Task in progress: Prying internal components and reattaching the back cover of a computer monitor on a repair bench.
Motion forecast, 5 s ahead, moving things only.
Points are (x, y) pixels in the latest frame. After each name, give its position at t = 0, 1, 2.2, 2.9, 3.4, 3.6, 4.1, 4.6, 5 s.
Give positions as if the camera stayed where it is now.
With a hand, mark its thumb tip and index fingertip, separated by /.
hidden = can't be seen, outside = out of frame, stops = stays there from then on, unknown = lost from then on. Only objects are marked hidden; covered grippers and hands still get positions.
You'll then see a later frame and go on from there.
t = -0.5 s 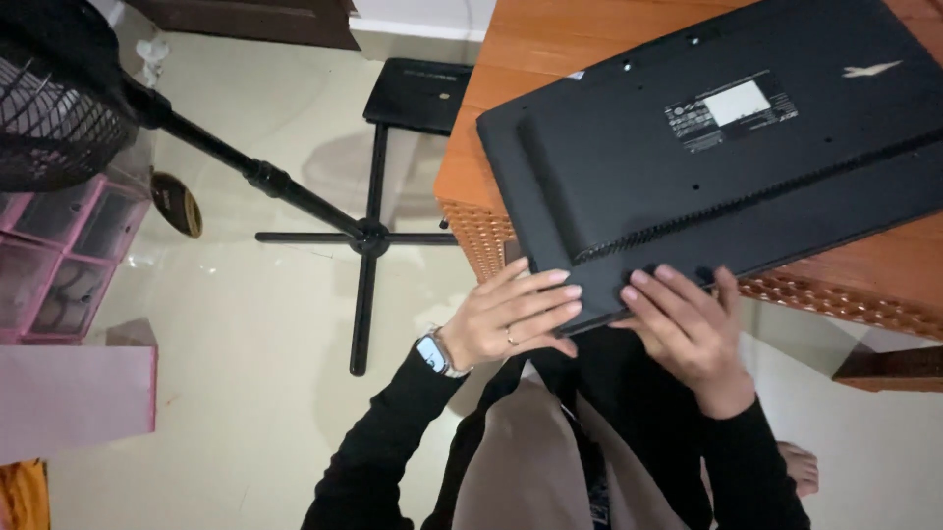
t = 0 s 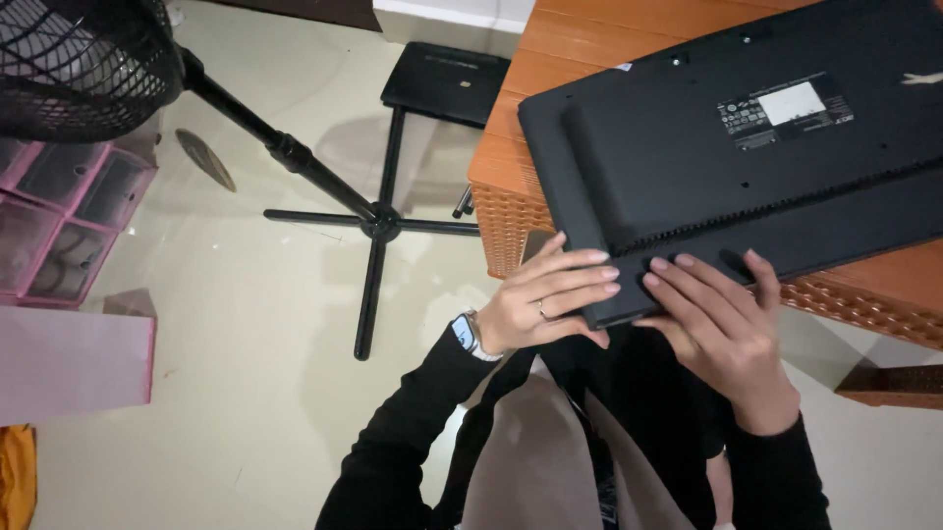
black computer monitor: (775, 149) (771, 144) (807, 115) (789, 115) (777, 121) (778, 122) (768, 127) (762, 123) (760, 127)
left hand: (604, 334)/(611, 287) (515, 218)/(518, 171) (539, 66)/(545, 51) (532, 57)/(541, 50) (529, 63)/(533, 57) (527, 63)/(528, 60) (532, 57)/(525, 48) (526, 52)/(541, 42) (531, 54)/(542, 49)
right hand: (640, 307)/(648, 279) (644, 296)/(630, 274) (662, 307)/(642, 286) (696, 325)/(632, 285) (670, 295)/(637, 278) (688, 281)/(703, 247) outside outside outside

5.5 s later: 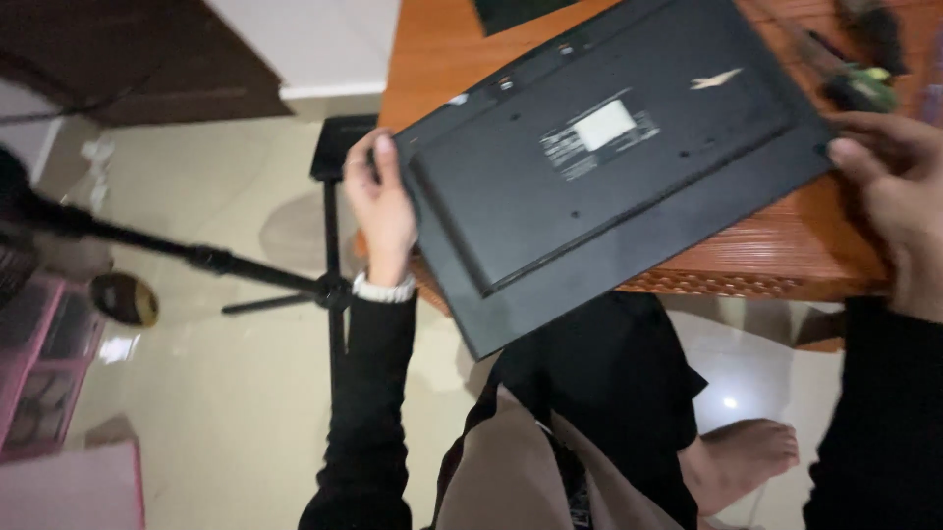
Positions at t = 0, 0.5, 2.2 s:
left hand: (380, 143)/(384, 132) (393, 135)/(390, 131) outside
right hand: (831, 144)/(832, 116) (796, 144)/(778, 123) (822, 160)/(830, 140)

